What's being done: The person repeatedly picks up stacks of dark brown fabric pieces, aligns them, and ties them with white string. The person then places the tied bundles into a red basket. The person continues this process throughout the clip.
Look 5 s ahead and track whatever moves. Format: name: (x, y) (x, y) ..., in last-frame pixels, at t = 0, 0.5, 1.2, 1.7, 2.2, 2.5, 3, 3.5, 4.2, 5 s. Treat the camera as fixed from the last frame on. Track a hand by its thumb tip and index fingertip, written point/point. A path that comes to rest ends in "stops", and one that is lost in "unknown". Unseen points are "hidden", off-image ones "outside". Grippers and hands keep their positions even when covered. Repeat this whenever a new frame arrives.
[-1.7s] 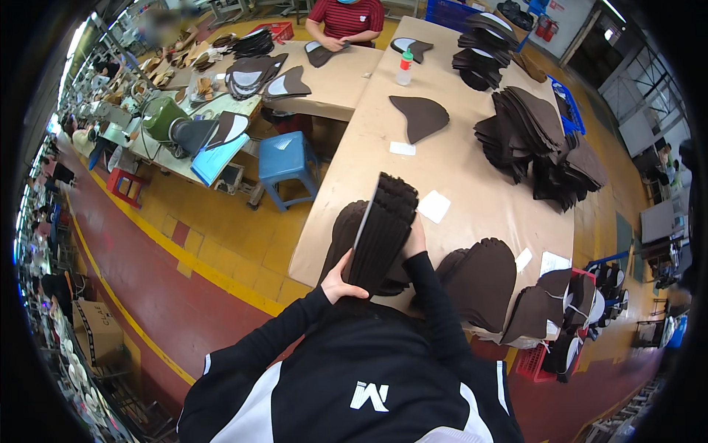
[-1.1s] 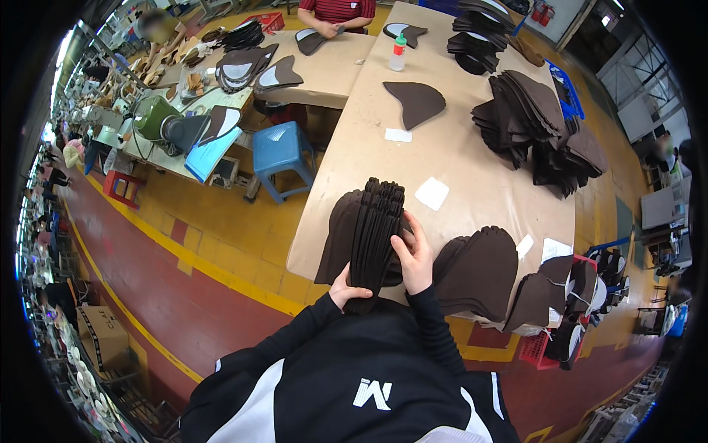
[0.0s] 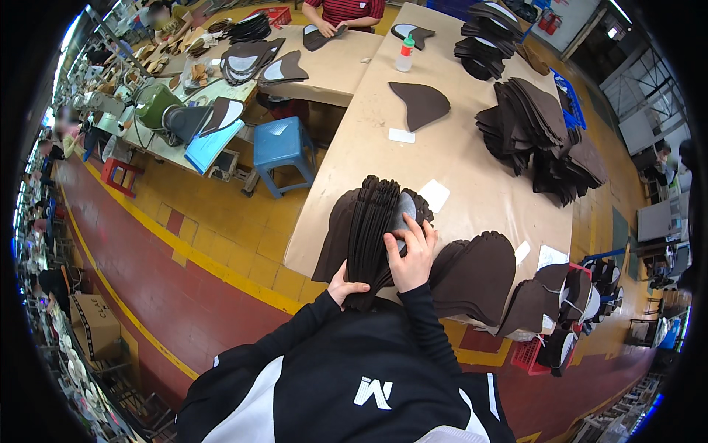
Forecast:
right hand: (393, 238)/(397, 236) (396, 241)/(395, 233) (392, 237)/(394, 231) (385, 237)/(391, 230) (382, 234)/(387, 230) (379, 234)/(387, 231) (387, 236)/(386, 229) (377, 232)/(389, 232) (376, 231)/(384, 236) (376, 228)/(383, 231)

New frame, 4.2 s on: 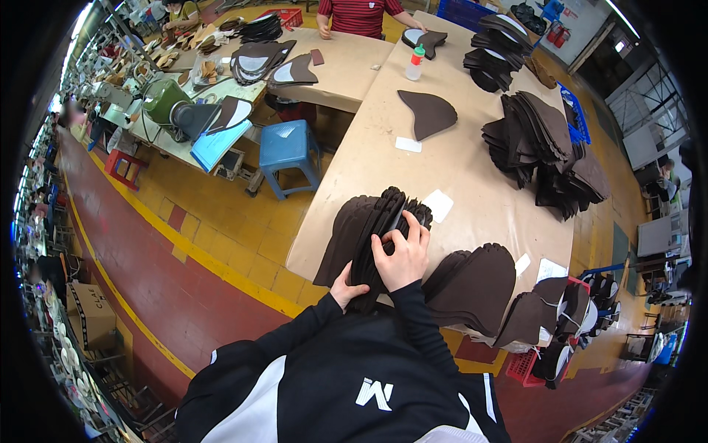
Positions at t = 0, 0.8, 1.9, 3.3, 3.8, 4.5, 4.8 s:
stack of brown fabric pieces with grey patches: (387, 239) (388, 239) (388, 238) (447, 275) (450, 309) (491, 304) (497, 287)
right hand: (380, 238)/(388, 244) (380, 235)/(387, 239) (377, 233)/(388, 238) (469, 297)/(473, 285) (483, 341)/(480, 318) (499, 309)/(529, 279) (501, 312)/(529, 267)

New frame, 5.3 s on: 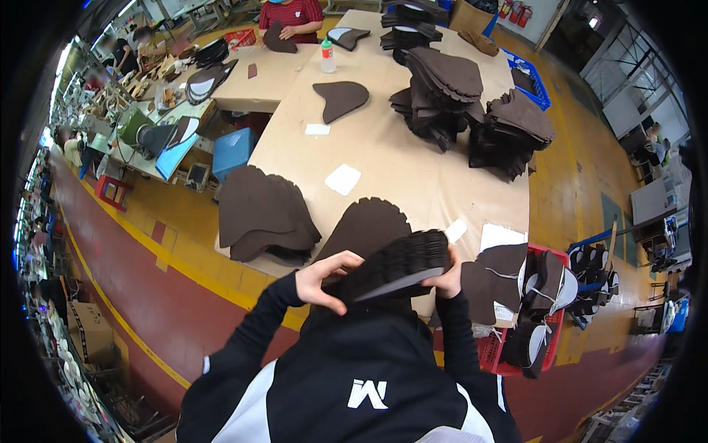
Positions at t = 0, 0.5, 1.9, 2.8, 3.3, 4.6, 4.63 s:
stack of brown fabric pieces with grey patches: (389, 269) (397, 242) (388, 246) (392, 242) stops
left hand: (342, 316)/(364, 268) (362, 319)/(386, 283) (382, 309)/(361, 252) stops
right hand: (418, 284)/(430, 243) (419, 243)/(421, 195) (425, 247)/(423, 229) (410, 247)/(407, 236) (409, 247)/(406, 233) (390, 255)/(400, 253) (389, 255)/(400, 253)

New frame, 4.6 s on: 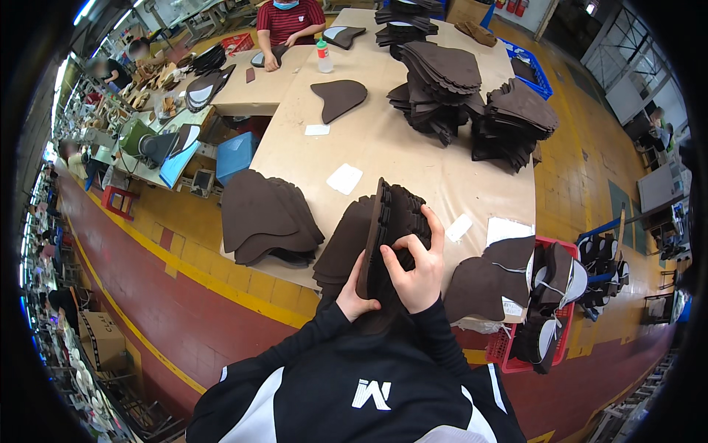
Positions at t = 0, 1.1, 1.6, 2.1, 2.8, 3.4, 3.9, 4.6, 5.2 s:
stack of brown fabric pieces with grey patches: (394, 241) (359, 269) (377, 347) (462, 336) (466, 293) (477, 311) (466, 281) stops
white string: hidden hidden hidden hidden hidden hidden hidden (472, 343) (462, 365)
right hand: (389, 250)/(399, 248) (401, 260)/(425, 217) (390, 377)/(411, 354) (474, 358)/(489, 342) (483, 304)/(481, 300) (485, 314)/(494, 298) (484, 302)/(486, 294) (462, 339)/(467, 336) (463, 393)/(462, 394)

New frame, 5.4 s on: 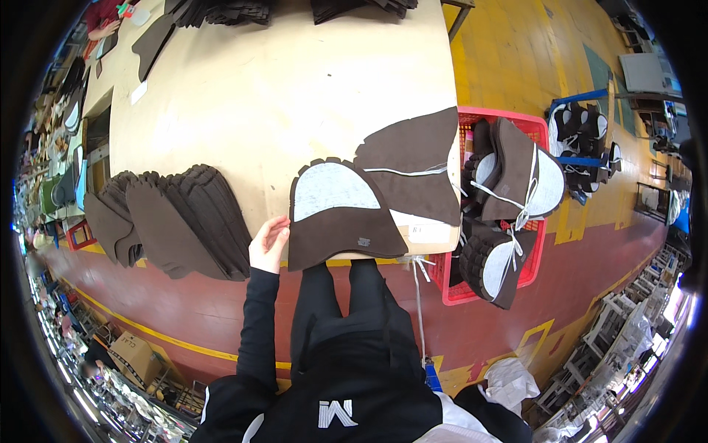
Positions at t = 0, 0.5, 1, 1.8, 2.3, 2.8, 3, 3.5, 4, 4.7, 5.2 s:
stack of brown fabric pieces with grey patches: (338, 213) (338, 213) (338, 213) (338, 213) (338, 218) (329, 216) (328, 221) (321, 226) (322, 223) (323, 220) (337, 214)
white string: (420, 316) (404, 283) (345, 240) (345, 220) (341, 227) (332, 234) (364, 266) (375, 221) (243, 221) stops
left hand: (286, 230)/(283, 217) (404, 296)/(411, 268) (291, 262)/(297, 261) (294, 221)/(295, 219) (302, 233)/(303, 226) (287, 220)/(281, 205) (274, 221)/(271, 211) (285, 238)/(292, 226) (308, 234)/(295, 222) (299, 214)/(283, 206) (333, 193)/(325, 177)
right hand: (422, 360)/(424, 361) (391, 299)/(391, 298) (464, 201)/(459, 202) (405, 210)/(400, 217) (388, 223)/(383, 227) (393, 219)/(385, 220) (409, 200)/(399, 198) (411, 217)/(397, 209) (352, 200)/(339, 186) (348, 169)/(348, 156) (401, 212)/(416, 189)

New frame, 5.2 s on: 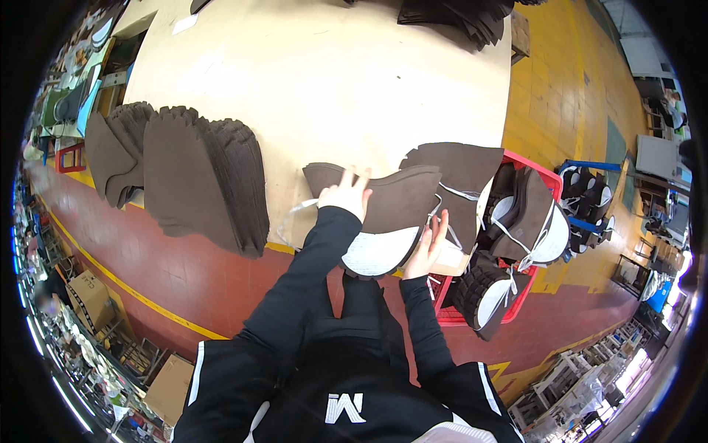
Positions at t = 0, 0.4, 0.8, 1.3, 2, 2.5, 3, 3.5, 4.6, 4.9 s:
white string: (301, 206) (301, 206) (301, 206) (301, 206) (301, 206) (456, 233) (415, 243) (303, 209) (290, 216) (292, 209)
left hand: (367, 192)/(362, 174) (374, 192)/(372, 176) (371, 196)/(375, 173) (295, 169)/(296, 160) (311, 138)/(327, 160) (303, 219)/(301, 207) (364, 245)/(373, 218) (282, 198)/(295, 196) (313, 217)/(320, 219) (302, 204)/(309, 204)
right hand: (429, 229)/(445, 212) (410, 227)/(427, 209) (397, 222)/(432, 202) (451, 164)/(440, 152) (444, 141)/(422, 159) (485, 240)/(491, 224) (396, 271)/(380, 259) (325, 242)/(322, 237) (330, 200)/(322, 188) (309, 230)/(303, 224)

